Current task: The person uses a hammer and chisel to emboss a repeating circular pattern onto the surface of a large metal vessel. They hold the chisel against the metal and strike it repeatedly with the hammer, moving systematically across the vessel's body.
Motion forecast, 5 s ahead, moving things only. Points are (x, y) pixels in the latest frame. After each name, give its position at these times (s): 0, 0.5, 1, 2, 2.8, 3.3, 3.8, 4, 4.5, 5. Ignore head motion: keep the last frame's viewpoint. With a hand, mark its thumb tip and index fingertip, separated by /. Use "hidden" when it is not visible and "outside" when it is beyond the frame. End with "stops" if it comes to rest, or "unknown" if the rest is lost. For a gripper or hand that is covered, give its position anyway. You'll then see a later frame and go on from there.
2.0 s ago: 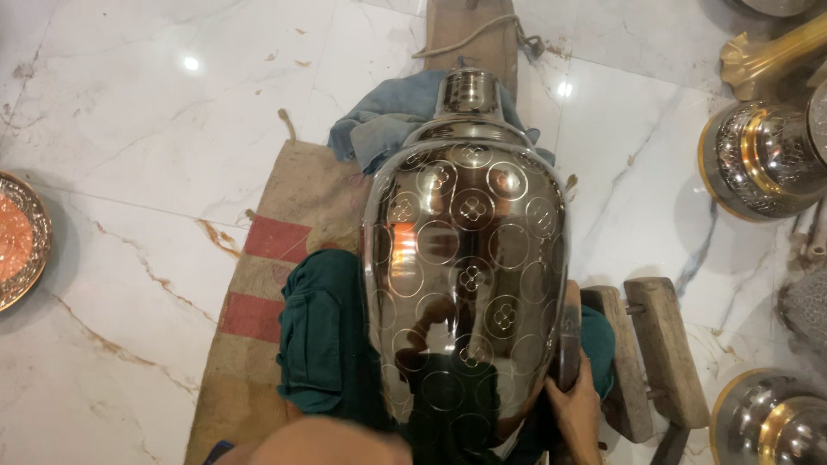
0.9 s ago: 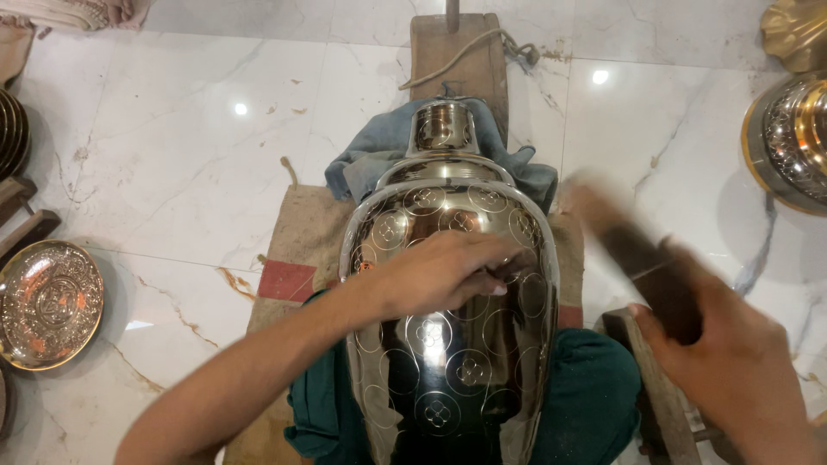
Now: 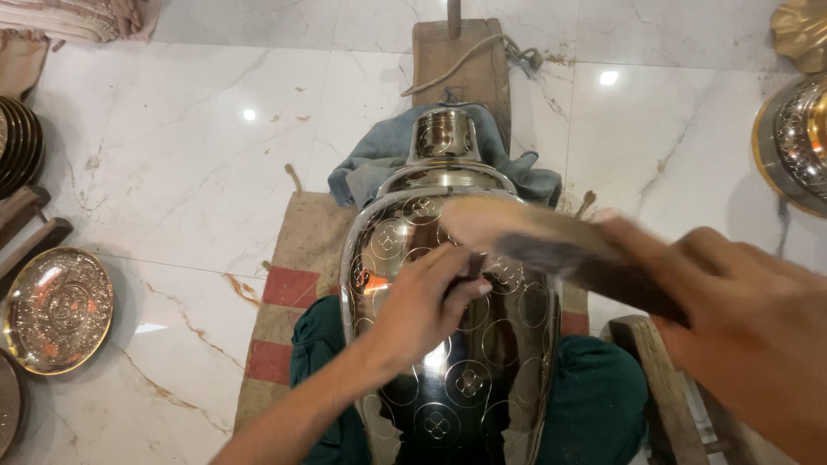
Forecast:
flat wooden mallet stick: (607, 265) (600, 366) (696, 349) (530, 261) (559, 255) (558, 248) (681, 300) (703, 346) (605, 338) (708, 312)
small dark metal chisel: (470, 267) (528, 269) (531, 287) (424, 300) (421, 305) (440, 272) (510, 277) (529, 286) (504, 273) (513, 285)
left hand: (482, 288)/(475, 270) (510, 297)/(536, 261) (510, 307)/(546, 283) (452, 290)/(438, 283) (446, 292)/(426, 277) (467, 279)/(453, 272) (505, 300)/(523, 265) (513, 309)/(533, 290) (496, 303)/(514, 262) (500, 313)/(526, 276)
right hand: (638, 313)/(624, 222) (597, 393)/(646, 334) (625, 356)/(705, 313) (565, 269)/(489, 221) (564, 261)/(480, 199) (623, 286)/(545, 211) (631, 326)/(671, 263) (632, 347)/(693, 297) (608, 361)/(640, 299) (643, 346)/(704, 299)

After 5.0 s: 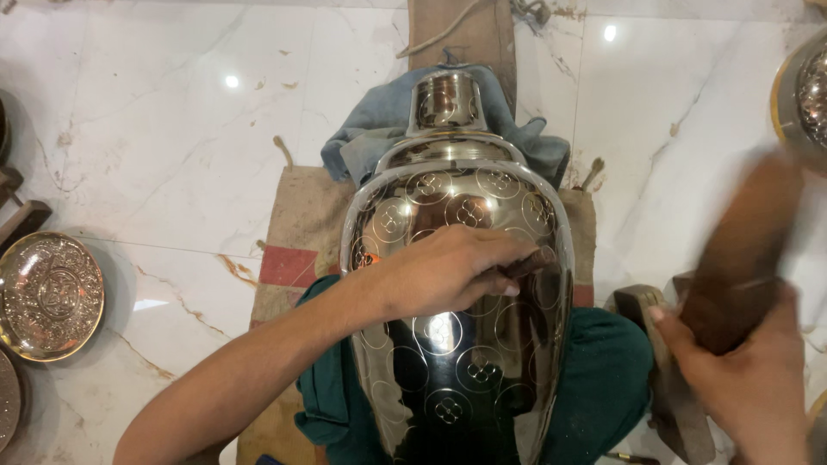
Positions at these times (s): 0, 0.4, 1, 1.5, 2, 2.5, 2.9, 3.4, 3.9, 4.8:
flat wooden mallet stick: (730, 284) (681, 245) (561, 286) (567, 217) (588, 250) (667, 254) (705, 340) (650, 353) (654, 330) (575, 239)
small dark metal chisel: (527, 264) (471, 262) (429, 319) (430, 276) (463, 276) (505, 262) (550, 296) (546, 250) (540, 278) (445, 268)
left hand: (513, 293)/(540, 254) (488, 286)/(485, 258) (453, 301)/(440, 289) (465, 277)/(446, 267) (482, 281)/(469, 270) (509, 290)/(513, 260) (528, 317)/(549, 289) (533, 286)/(561, 245) (519, 297)/(560, 275) (467, 270)/(453, 257)
right hand: (659, 320)/(725, 271) (646, 298)/(652, 237) (604, 299)/(508, 251) (590, 265)/(554, 152) (608, 289)/(561, 202) (635, 280)/(668, 203) (618, 337)/(673, 320) (605, 371)/(663, 332) (645, 346)/(703, 316) (645, 252)/(562, 178)

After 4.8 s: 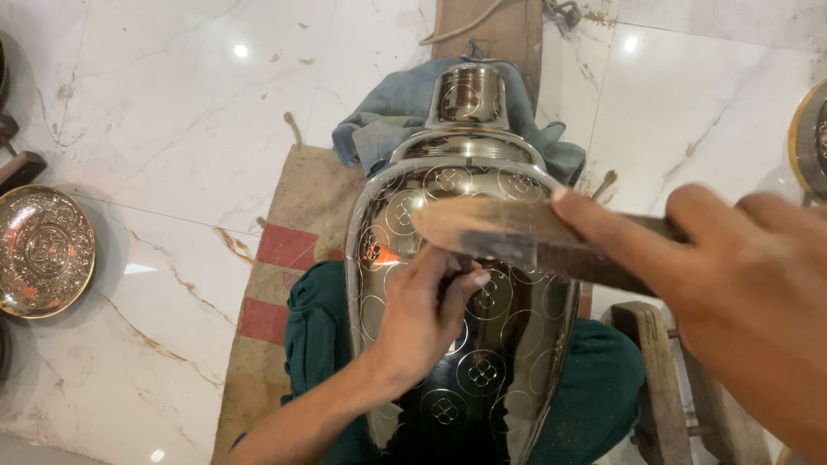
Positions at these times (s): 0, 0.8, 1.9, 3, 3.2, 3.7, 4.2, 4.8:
flat wooden mallet stick: (594, 252) (579, 317) (572, 245) (670, 354) (673, 381) (622, 379) (604, 349) (602, 354)
small dark metal chisel: (456, 267) (427, 320) (459, 265) (557, 288) (563, 311) (247, 215) (281, 294) (349, 254)
left hand: (479, 272)/(466, 256) (448, 305)/(448, 290) (478, 273)/(471, 262) (535, 313)/(554, 291) (536, 325)/(563, 312) (270, 217)/(265, 202) (287, 282)/(292, 267) (336, 206)/(374, 221)
right hand: (664, 273)/(590, 188) (599, 349)/(527, 282) (627, 291)/(580, 218) (630, 354)/(670, 345) (619, 377)/(690, 364) (578, 391)/(630, 362) (564, 354)/(632, 326) (587, 316)/(580, 292)

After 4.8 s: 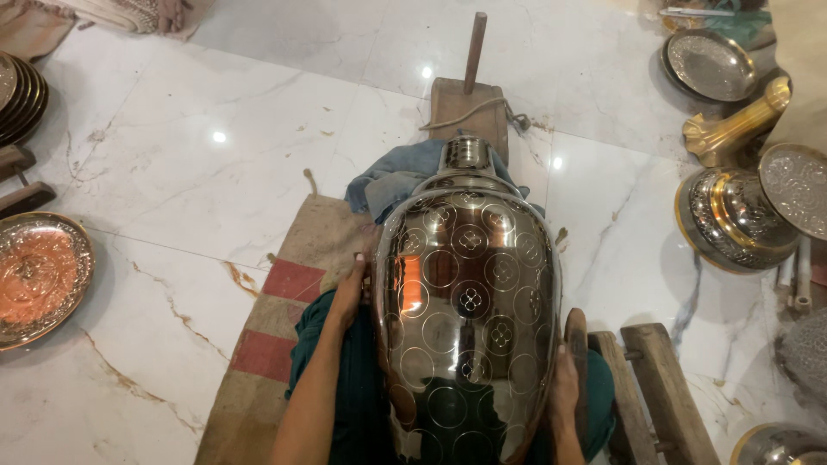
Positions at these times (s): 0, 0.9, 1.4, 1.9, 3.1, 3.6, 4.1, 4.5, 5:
flat wooden mallet stick: (576, 362) (559, 308) (570, 345) (582, 379) (651, 334) (523, 299) (613, 355) (601, 414) (633, 395)
small dark metal chisel: (366, 280) (368, 260) (327, 269) (351, 299) (488, 305) (434, 329) (492, 309) (516, 317) (518, 326)
large shiny engraved metal vase: (467, 302) (463, 281) (466, 293) stops
left hand: (363, 236)/(386, 255) (371, 222)/(387, 250) (343, 247)/(345, 239) (362, 301)/(360, 284) (484, 325)/(500, 296) (458, 319)/(445, 306) (487, 321)/(500, 302) (500, 337)/(536, 314) (498, 343)/(532, 327)
right hand: (562, 327)/(553, 316) (570, 276)/(544, 285) (528, 323)/(551, 318) (569, 419)/(592, 380) (638, 392)/(650, 321) (549, 323)/(482, 258) (632, 396)/(636, 319) (586, 438)/(627, 387) (610, 413)/(661, 364)

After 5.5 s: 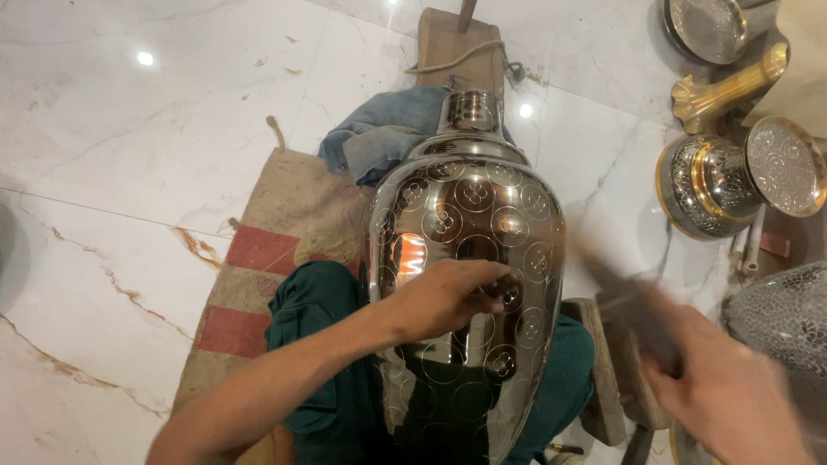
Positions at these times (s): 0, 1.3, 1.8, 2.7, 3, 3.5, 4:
flat wooden mallet stick: (643, 320) (532, 259) (582, 273) (638, 365) (611, 368) (694, 378) (633, 359)
small dark metal chisel: (499, 285) (435, 300) (453, 299) (527, 312) (521, 307) (515, 307) (505, 308)
left hand: (497, 307)/(512, 276) (465, 298)/(450, 291) (473, 297)/(462, 285) (507, 328)/(526, 312) (514, 323)/(537, 302) (502, 330)/(533, 299) (495, 327)/(518, 296)
right hand: (634, 343)/(664, 270) (563, 285)/(508, 209) (625, 294)/(545, 240) (610, 370)/(663, 352) (601, 394)/(642, 346) (632, 367)/(679, 359) (625, 374)/(666, 316)

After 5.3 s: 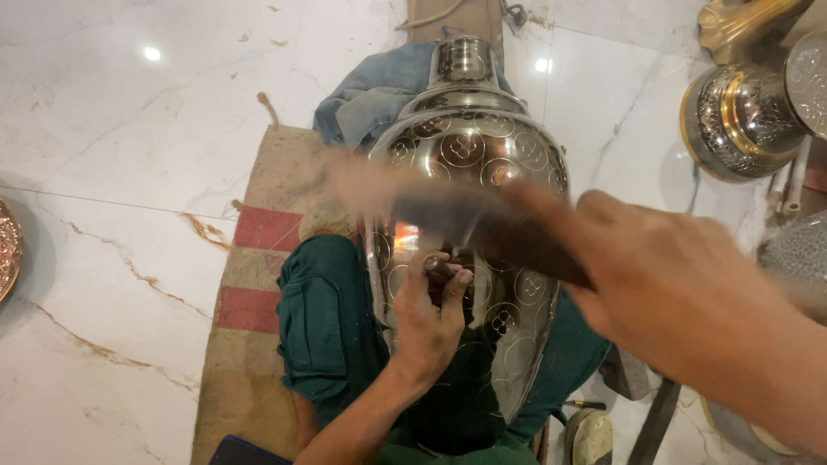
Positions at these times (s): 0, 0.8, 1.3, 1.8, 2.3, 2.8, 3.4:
flat wooden mallet stick: (536, 242) (616, 291) (687, 398) (601, 344) (698, 311) (622, 248) (514, 248)
small dark metal chisel: (439, 271) (504, 273) (537, 313) (521, 271) (519, 271) (478, 247) (430, 296)
left hand: (466, 275)/(447, 253) (500, 290)/(518, 258) (510, 323)/(553, 315) (505, 294)/(541, 267) (501, 290)/(534, 268) (482, 272)/(482, 241) (456, 280)/(446, 271)
right hand: (575, 268)/(519, 180) (643, 315)/(662, 250) (607, 372)/(637, 363) (595, 379)/(624, 323) (617, 332)/(686, 289) (647, 287)/(628, 205) (598, 267)/(491, 220)

